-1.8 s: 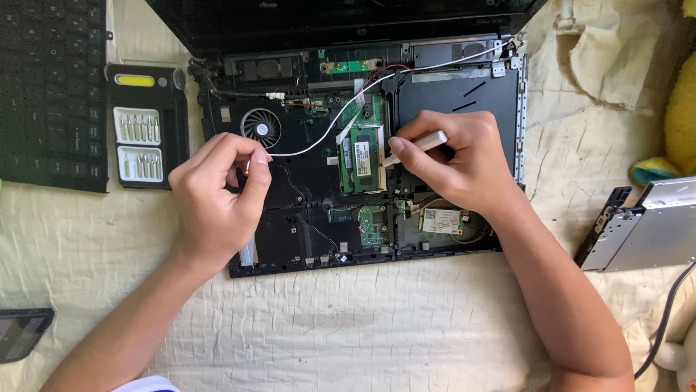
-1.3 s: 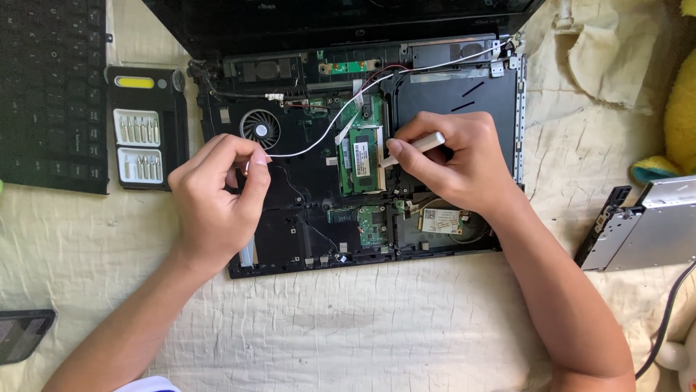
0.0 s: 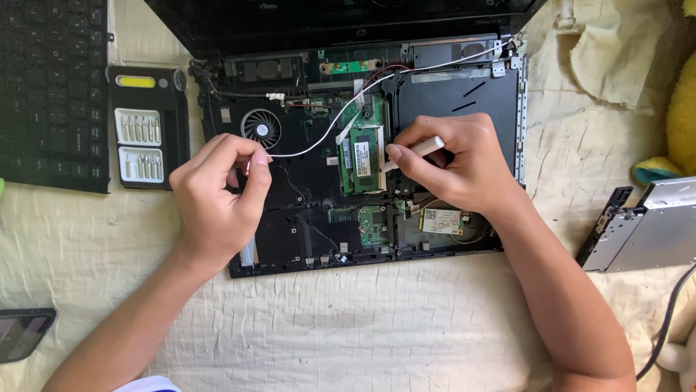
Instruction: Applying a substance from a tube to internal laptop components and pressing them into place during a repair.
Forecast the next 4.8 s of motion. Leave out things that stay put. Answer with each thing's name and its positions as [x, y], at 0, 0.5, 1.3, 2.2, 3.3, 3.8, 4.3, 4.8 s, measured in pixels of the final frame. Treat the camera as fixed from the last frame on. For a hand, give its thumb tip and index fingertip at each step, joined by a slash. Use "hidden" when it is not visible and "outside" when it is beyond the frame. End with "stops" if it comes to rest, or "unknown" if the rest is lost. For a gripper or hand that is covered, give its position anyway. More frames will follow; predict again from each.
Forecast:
small white applicator tube: [416, 151] [417, 154] [416, 156] [417, 159] [417, 163] [418, 163] [430, 118] [421, 114]
right hand: [390, 146]/[391, 159] [391, 151]/[392, 163] [390, 153]/[391, 166] [389, 158]/[390, 169] [388, 163]/[389, 173] [388, 161]/[390, 177] [407, 111]/[402, 114] [402, 112]/[396, 93]

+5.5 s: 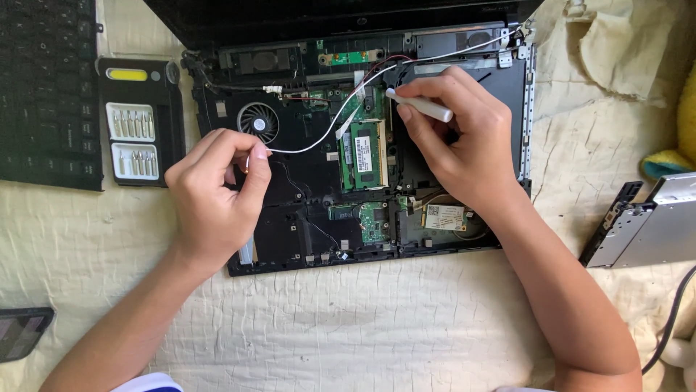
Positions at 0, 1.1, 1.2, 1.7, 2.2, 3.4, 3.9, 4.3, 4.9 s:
small white applicator tube: [423, 107] [418, 112] [418, 112] [415, 114] [402, 120] [389, 128] [391, 126] [393, 124] [397, 132]
right hand: [402, 103]/[400, 98] [402, 110]/[393, 105] [402, 111]/[393, 103] [397, 114]/[390, 107] [387, 128]/[379, 110] [378, 136]/[371, 111] [382, 136]/[375, 109] [383, 132]/[375, 109] [390, 139]/[384, 126]

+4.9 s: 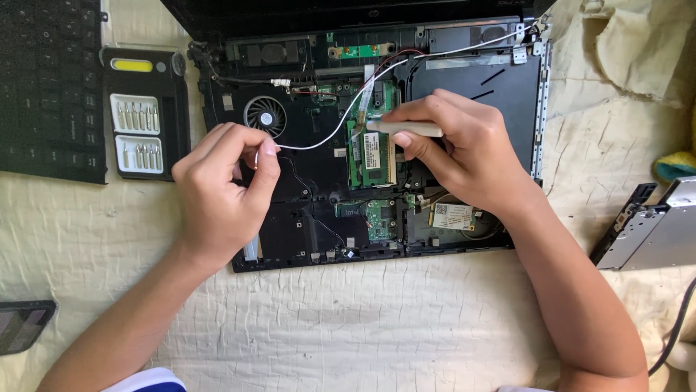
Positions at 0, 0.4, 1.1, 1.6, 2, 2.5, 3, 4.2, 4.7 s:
left hand: [267, 140]/[267, 161] [265, 141]/[266, 161] [267, 140]/[268, 161] [266, 141]/[269, 161] [266, 141]/[266, 161] [267, 140]/[268, 161] [265, 141]/[268, 161] [266, 141]/[269, 161] [304, 165]/[298, 171]
right hand: [400, 136]/[394, 122] [395, 141]/[388, 128] [395, 140]/[391, 133] [391, 141]/[384, 126] [394, 138]/[389, 122] [393, 139]/[386, 128] [394, 133]/[388, 131] [387, 139]/[379, 118] [385, 140]/[377, 125]

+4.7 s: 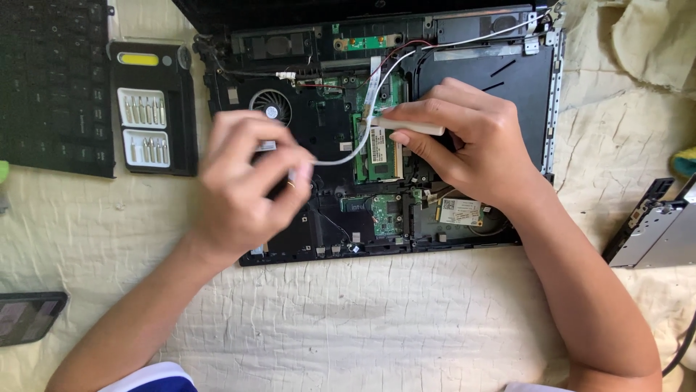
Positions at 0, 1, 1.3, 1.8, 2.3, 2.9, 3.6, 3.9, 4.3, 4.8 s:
small white applicator tube: [408, 126] [417, 124] [425, 116] [421, 118] [418, 120] [418, 117] [416, 124] [418, 122] [418, 125] [413, 128]
thin white wire: [382, 78] [387, 86] [384, 94] [379, 111] [378, 103] [379, 97] [378, 105] [378, 101] stops
flat white ribbon cable with blue tip: [371, 96] [372, 111] [372, 108] [372, 111] [369, 106] [368, 102] [367, 105] [366, 111] [371, 104] [371, 106]
left hand: [308, 158]/[302, 164] [367, 228]/[369, 161] [370, 223]/[364, 157] [371, 227]/[364, 148] [365, 208]/[364, 136] [369, 187]/[362, 137] [364, 181]/[348, 121] [364, 184]/[348, 125] [366, 190]/[357, 131] [362, 185]/[364, 140]
right hand: [390, 132]/[382, 116] [398, 126]/[394, 115] [406, 116]/[402, 112] [402, 116]/[401, 116] [399, 117]/[400, 118] [401, 114]/[402, 112] [399, 122]/[399, 118] [399, 122]/[399, 116] [402, 123]/[397, 114] [397, 128]/[393, 119]

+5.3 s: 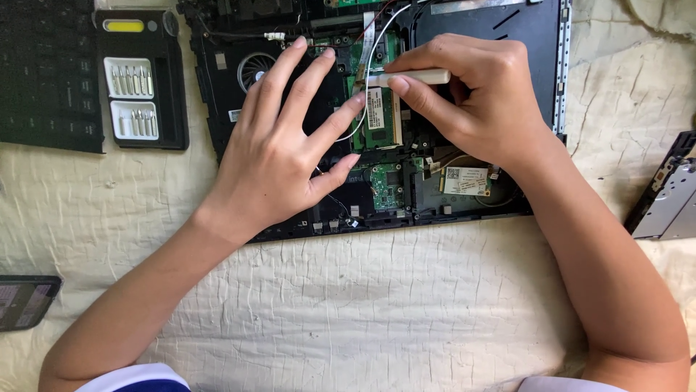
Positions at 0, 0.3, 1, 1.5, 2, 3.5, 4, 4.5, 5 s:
small white applicator tube: [410, 78] [410, 78] [410, 78] [412, 78] [412, 78] [397, 95] stops
thin white wire: [374, 48] [374, 46] [382, 31] [388, 30] [385, 23] [386, 25] [381, 15] [380, 23] [379, 22]
flat white ribbon cable with blue tip: [364, 58] [364, 58] [366, 56] [366, 58] [364, 52] [361, 54] [355, 46] stops
left hand: [361, 151]/[360, 98] [364, 159]/[362, 100] [365, 166]/[364, 98] [367, 162]/[362, 106] [352, 131]/[344, 99] [346, 132]/[332, 50] [348, 130]/[332, 52] [266, 105]/[333, 54] [268, 97]/[329, 52]
right hand: [393, 76]/[390, 72] [392, 78]/[389, 71] [392, 78]/[391, 70] [395, 80]/[393, 70] [393, 79]/[394, 72] [386, 94]/[369, 81] [393, 88]/[376, 77] [393, 85]/[375, 76] [396, 86]/[374, 86]

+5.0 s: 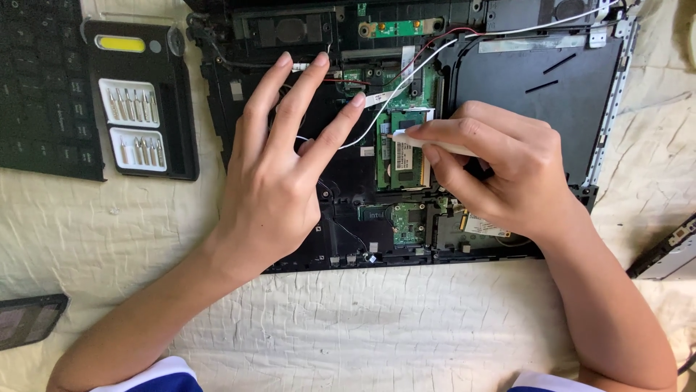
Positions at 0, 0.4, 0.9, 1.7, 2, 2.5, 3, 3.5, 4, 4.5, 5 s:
small white applicator tube: [434, 145] [432, 146] [432, 154] [430, 157] [430, 156] [431, 157] [433, 158] [435, 161] [428, 169] stops
left hand: [288, 136]/[361, 95] [304, 135]/[361, 95] [301, 135]/[360, 95] [332, 140]/[360, 95] [314, 136]/[360, 95] [312, 136]/[359, 94] [311, 136]/[361, 94] [314, 140]/[358, 95] [321, 142]/[361, 96] stops
right hand: [433, 138]/[408, 135] [430, 138]/[407, 135] [436, 141]/[408, 145] [431, 145]/[404, 150] [432, 142]/[403, 148] [431, 147]/[406, 153] [433, 145]/[408, 154] [427, 152]/[410, 157] [407, 166]/[405, 167] stops

